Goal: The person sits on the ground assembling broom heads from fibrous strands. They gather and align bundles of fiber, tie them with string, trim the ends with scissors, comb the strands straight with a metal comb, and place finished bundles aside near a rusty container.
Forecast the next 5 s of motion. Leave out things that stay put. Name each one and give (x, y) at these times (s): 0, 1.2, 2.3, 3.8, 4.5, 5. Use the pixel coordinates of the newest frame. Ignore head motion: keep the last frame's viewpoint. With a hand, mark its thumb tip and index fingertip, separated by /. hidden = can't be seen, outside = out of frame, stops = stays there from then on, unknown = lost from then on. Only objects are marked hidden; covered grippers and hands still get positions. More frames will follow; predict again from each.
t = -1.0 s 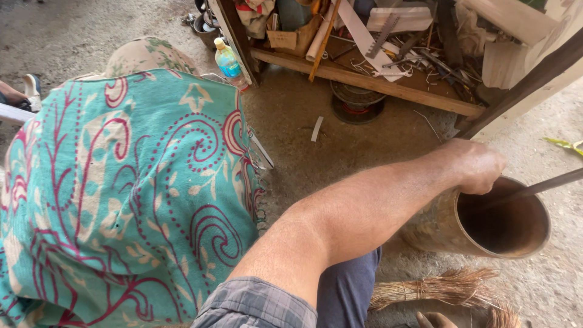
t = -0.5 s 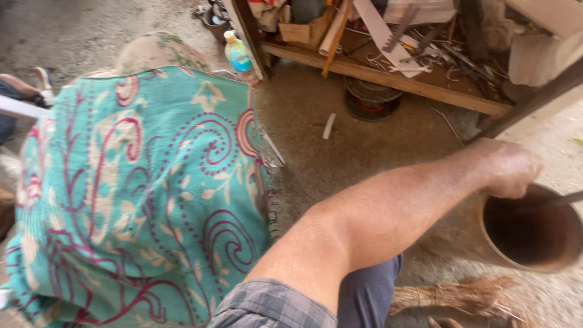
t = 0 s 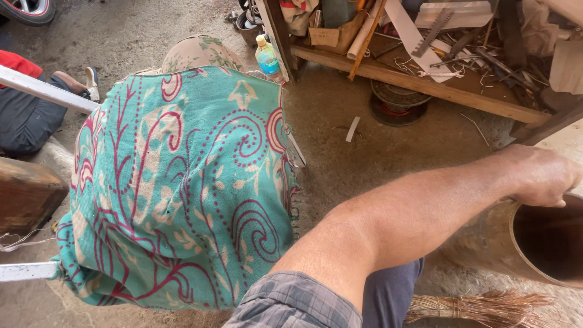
tied bundle of copper-brown strands: (472, 307) (447, 307) outside (446, 173) (430, 162) hidden
left hand: (561, 205)/(565, 195) (528, 204)/(534, 185) (547, 214)/(546, 206) (480, 143)/(473, 120) (422, 214)/(390, 199) (472, 195)/(473, 179)
right hand: (434, 309)/(438, 314) (419, 295)/(422, 311) outside (413, 248)/(436, 235) (548, 237)/(565, 236) (564, 224)/(580, 226)

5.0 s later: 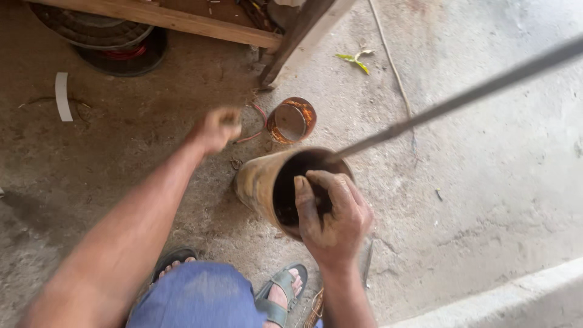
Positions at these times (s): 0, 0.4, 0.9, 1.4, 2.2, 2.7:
tied bundle of copper-brown strands: (315, 312) (315, 312) (335, 274) outside (157, 184) (220, 65)
left hand: (241, 132)/(238, 113) (177, 202)/(176, 195) (204, 194)/(199, 185) (162, 229)/(156, 220) (165, 223)/(158, 215) (226, 55)/(202, 42)
right hand: (302, 175)/(313, 170) (346, 252)/(367, 246) (317, 273)/(346, 268) (374, 311)/(426, 263) (283, 244)/(296, 231) (276, 193)/(290, 176)

